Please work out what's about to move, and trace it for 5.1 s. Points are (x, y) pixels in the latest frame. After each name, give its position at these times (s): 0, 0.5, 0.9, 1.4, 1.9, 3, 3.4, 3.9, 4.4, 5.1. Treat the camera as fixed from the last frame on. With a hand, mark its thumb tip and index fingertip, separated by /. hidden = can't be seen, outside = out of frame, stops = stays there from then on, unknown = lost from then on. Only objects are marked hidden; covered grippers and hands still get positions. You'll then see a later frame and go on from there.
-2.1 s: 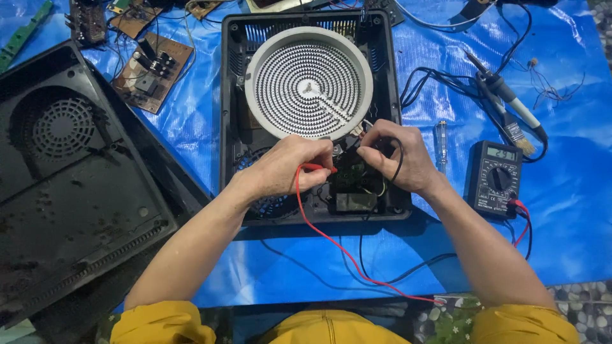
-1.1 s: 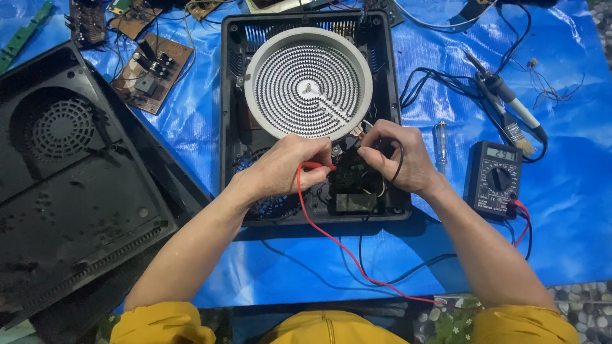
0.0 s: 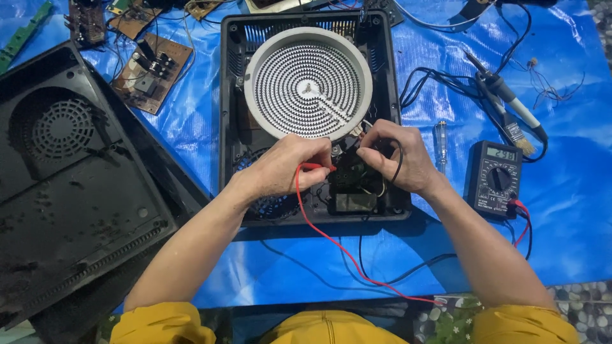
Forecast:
red multimeter probe: (318, 166) (319, 167) (318, 165) (313, 175) (307, 151) (309, 172) (312, 185) stops
black multimeter probe: (376, 144) (376, 146) (380, 144) (371, 180) (393, 134) (384, 162) (376, 179) (374, 184) stops
left hand: (325, 174)/(325, 169) (326, 174)/(326, 169) (327, 171)/(327, 167) (325, 175)/(326, 170) (319, 149)/(316, 149) (322, 170)/(319, 169) (320, 184)/(318, 180) (321, 191)/(319, 186) stops
right hand: (359, 151)/(362, 151) (359, 151)/(362, 151) (362, 148)/(365, 149) (358, 173)/(357, 174) (378, 130)/(380, 127) (368, 154)/(370, 150) (357, 171)/(360, 173) (352, 178)/(358, 184) stops

